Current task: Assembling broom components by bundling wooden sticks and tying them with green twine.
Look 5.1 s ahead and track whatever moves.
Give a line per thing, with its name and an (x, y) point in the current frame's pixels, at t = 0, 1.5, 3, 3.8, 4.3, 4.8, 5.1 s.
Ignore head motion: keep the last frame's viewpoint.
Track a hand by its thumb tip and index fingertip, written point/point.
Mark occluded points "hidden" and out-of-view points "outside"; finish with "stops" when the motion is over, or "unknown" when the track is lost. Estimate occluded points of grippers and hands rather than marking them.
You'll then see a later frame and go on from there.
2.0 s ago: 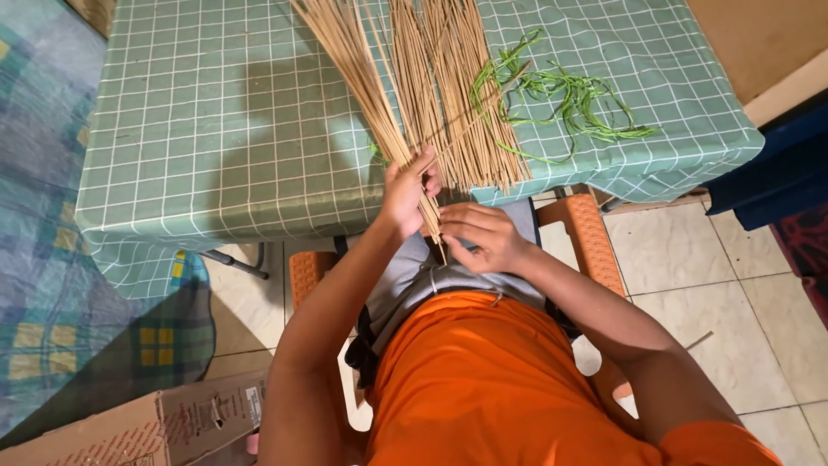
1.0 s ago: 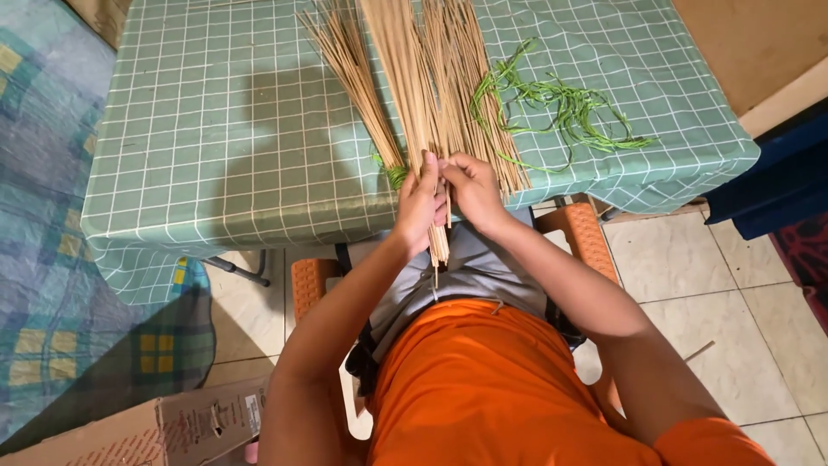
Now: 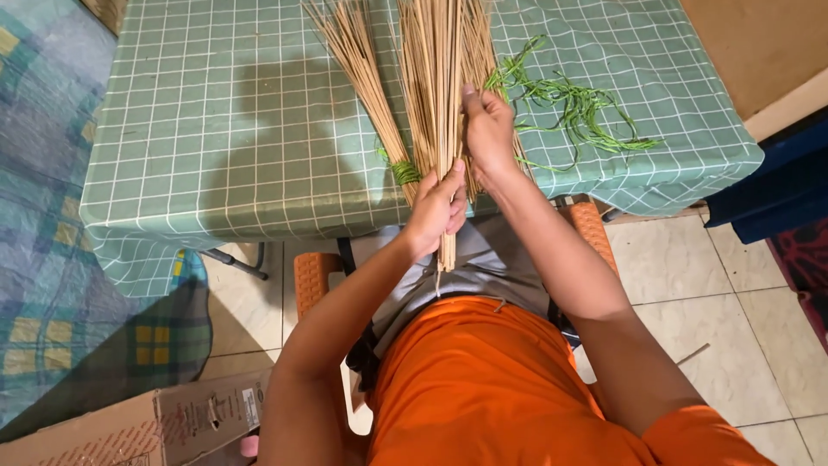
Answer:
large bundle of wooden sticks: (440, 116) (320, 109) (398, 110) (376, 100) (371, 96) (367, 100) (360, 101)
left hand: (458, 160)/(460, 183) (360, 129)/(376, 138) (386, 134)/(415, 167) (367, 122)/(392, 154) stops
right hand: (472, 86)/(464, 109) (492, 218)/(462, 207) (489, 207)/(488, 182) (480, 196)/(479, 197) (478, 221)/(479, 220) (411, 233)/(411, 227) (421, 227)/(411, 218)

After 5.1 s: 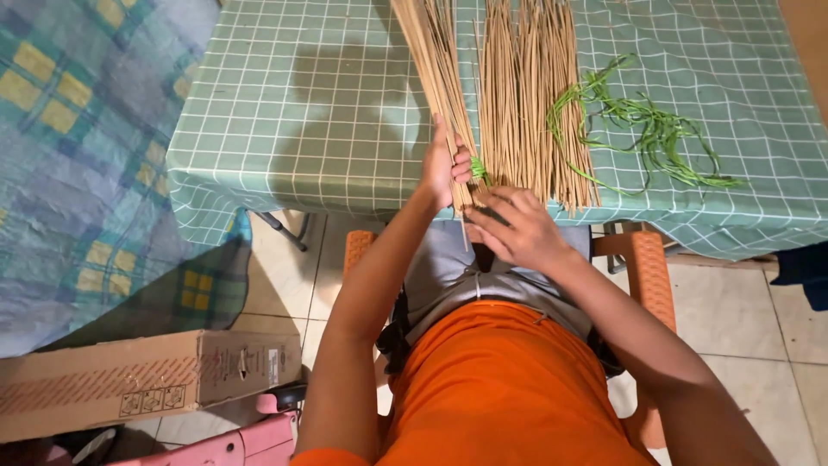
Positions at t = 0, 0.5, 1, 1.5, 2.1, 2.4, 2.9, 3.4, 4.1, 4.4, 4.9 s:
large bundle of wooden sticks: (437, 91) (452, 90) (474, 92) (460, 85) (449, 92) (450, 97) (445, 96) (451, 93) (460, 95) (472, 108) (468, 103)
left hand: (434, 115)/(458, 143) (474, 132)/(464, 149) (493, 141)/(479, 159) (492, 139)/(478, 159) (464, 124)/(476, 138) (458, 126)/(474, 154) (461, 122)/(467, 155) (470, 128)/(475, 158) (474, 135)/(489, 152) (485, 135)/(492, 169) (478, 130)/(487, 165)
right hand: (476, 222)/(468, 212) (513, 205)/(506, 197) (525, 202)/(529, 197) (540, 194)/(538, 189) (497, 243)/(494, 233) (489, 243)/(487, 235) (537, 205)/(523, 186) (551, 207)/(533, 193) (482, 256)/(474, 240) (482, 255)/(491, 226) (507, 238)/(507, 211)

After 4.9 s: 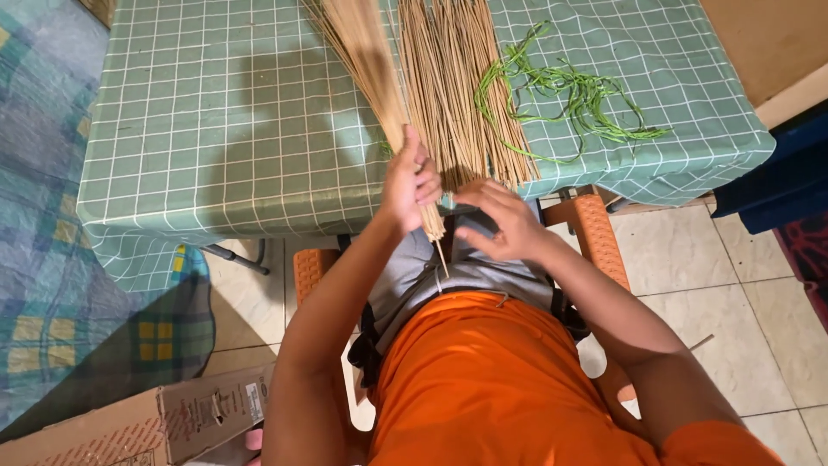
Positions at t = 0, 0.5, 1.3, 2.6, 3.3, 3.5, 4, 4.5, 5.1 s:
large bundle of wooden sticks: (387, 101) (372, 98) (371, 95) (386, 103) (411, 111) (388, 102) (392, 72) (408, 86) (405, 108)
left hand: (403, 128)/(421, 161) (387, 122)/(404, 154) (393, 125)/(409, 156) (420, 130)/(424, 147) (435, 139)/(438, 152) (430, 137)/(427, 141) (432, 82)/(443, 98) (413, 138)/(459, 156) (392, 145)/(428, 167)
right hand: (455, 231)/(450, 204) (474, 184)/(470, 180) (490, 176)/(486, 174) (470, 172)/(467, 157) (461, 203)/(454, 201) (462, 204)/(447, 197) (526, 176)/(502, 162) (469, 195)/(470, 184) (476, 186)/(473, 183)

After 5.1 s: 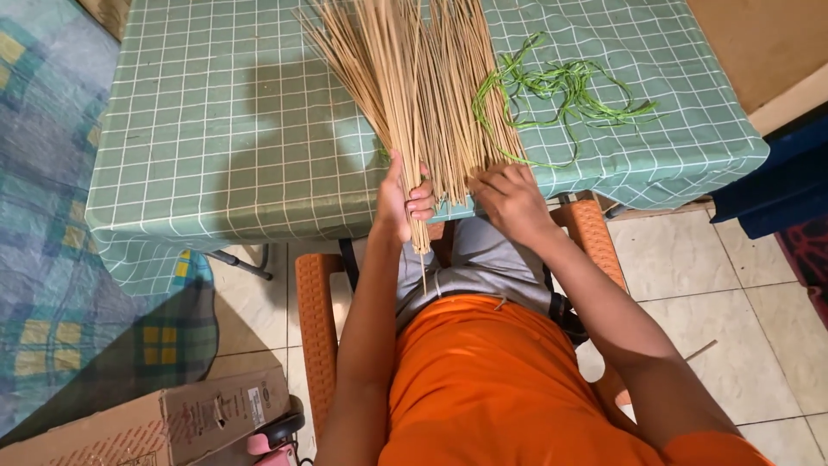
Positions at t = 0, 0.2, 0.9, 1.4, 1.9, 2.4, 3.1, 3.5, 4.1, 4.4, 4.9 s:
large bundle of wooden sticks: (402, 114) (407, 114) (408, 113) (411, 109) (418, 104) (395, 101) (391, 90) (402, 87) (387, 88) (394, 88) (389, 93)
left hand: (390, 149)/(425, 171) (393, 150)/(427, 171) (395, 146)/(428, 166) (444, 141)/(439, 166) (442, 133)/(437, 170) (375, 126)/(414, 155) (418, 127)/(433, 155) (427, 146)/(430, 167) (427, 145)/(432, 162) (387, 130)/(430, 149) (390, 132)/(415, 153)
right hand: (472, 190)/(470, 187) (471, 190)/(472, 187) (480, 193)/(483, 198) (438, 230)/(444, 234) (434, 230)/(436, 214) (461, 197)/(454, 191) (448, 218)/(450, 223) (431, 232)/(430, 223) (434, 231)/(427, 222) (439, 230)/(428, 227) (463, 201)/(454, 188)

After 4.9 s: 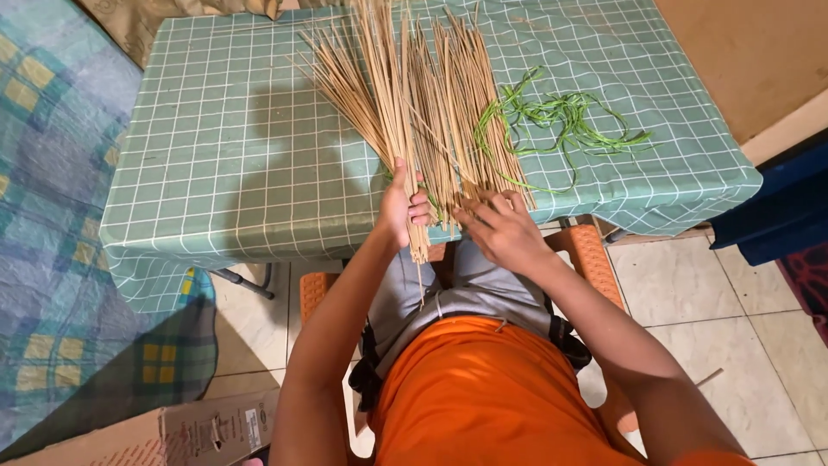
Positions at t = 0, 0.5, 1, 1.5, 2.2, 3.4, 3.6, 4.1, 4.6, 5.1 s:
large bundle of wooden sticks: (396, 123) (402, 130) (404, 115) (390, 109) (380, 109) (304, 171) (304, 174) (304, 175) (309, 183) (303, 190)
strand of green twine: (480, 124) (480, 124) (480, 124) (480, 124) (480, 124) (480, 124) (485, 120) (508, 109) (583, 83) (507, 99)
left hand: (396, 158)/(420, 179) (397, 155)/(419, 178) (438, 129)/(440, 155) (427, 96)/(438, 101) (448, 131)/(443, 161) (412, 187)/(426, 190) (413, 184)/(427, 187) (412, 185)/(429, 189) (407, 180)/(422, 182) (396, 182)/(412, 182)
right hand: (465, 225)/(457, 213) (478, 192)/(483, 182) (461, 178)/(468, 159) (521, 181)/(491, 173) (446, 197)/(464, 148) (502, 173)/(506, 168) (505, 178)/(508, 174) (550, 121)/(547, 123) (578, 107)/(563, 104) (521, 146)/(518, 143)

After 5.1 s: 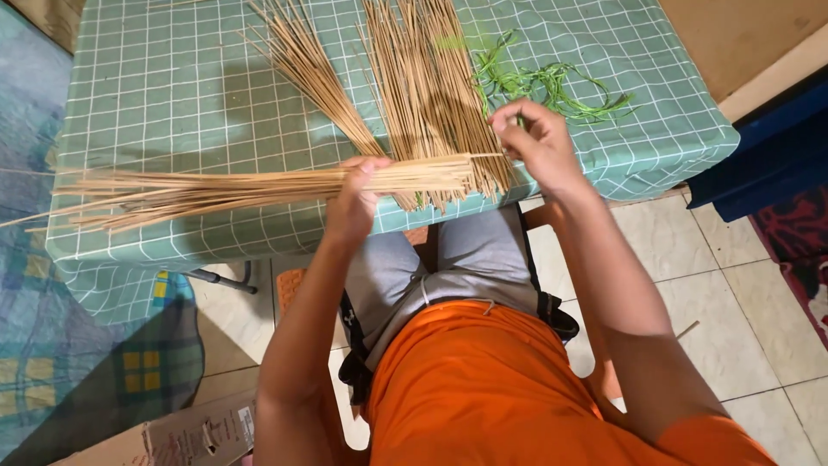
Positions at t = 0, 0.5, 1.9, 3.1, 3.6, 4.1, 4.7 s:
large bundle of wooden sticks: (265, 189) (264, 189) (274, 188) (299, 196) (280, 184) (280, 163) (256, 147)
strand of green twine: (477, 75) (483, 105) (485, 104) (476, 108) (417, 113) (448, 119) (423, 116)
left hand: (366, 172)/(384, 171) (359, 173)/(374, 170) (393, 179)/(407, 178) (395, 162)/(412, 171) (404, 149)/(421, 156) (410, 159)/(427, 164) (373, 130)/(384, 138)
right hand: (496, 125)/(492, 122) (499, 162)/(495, 157) (487, 152)/(479, 145) (482, 180)/(471, 142) (435, 184)/(425, 180) (474, 113)/(453, 112) (455, 95)/(433, 71)

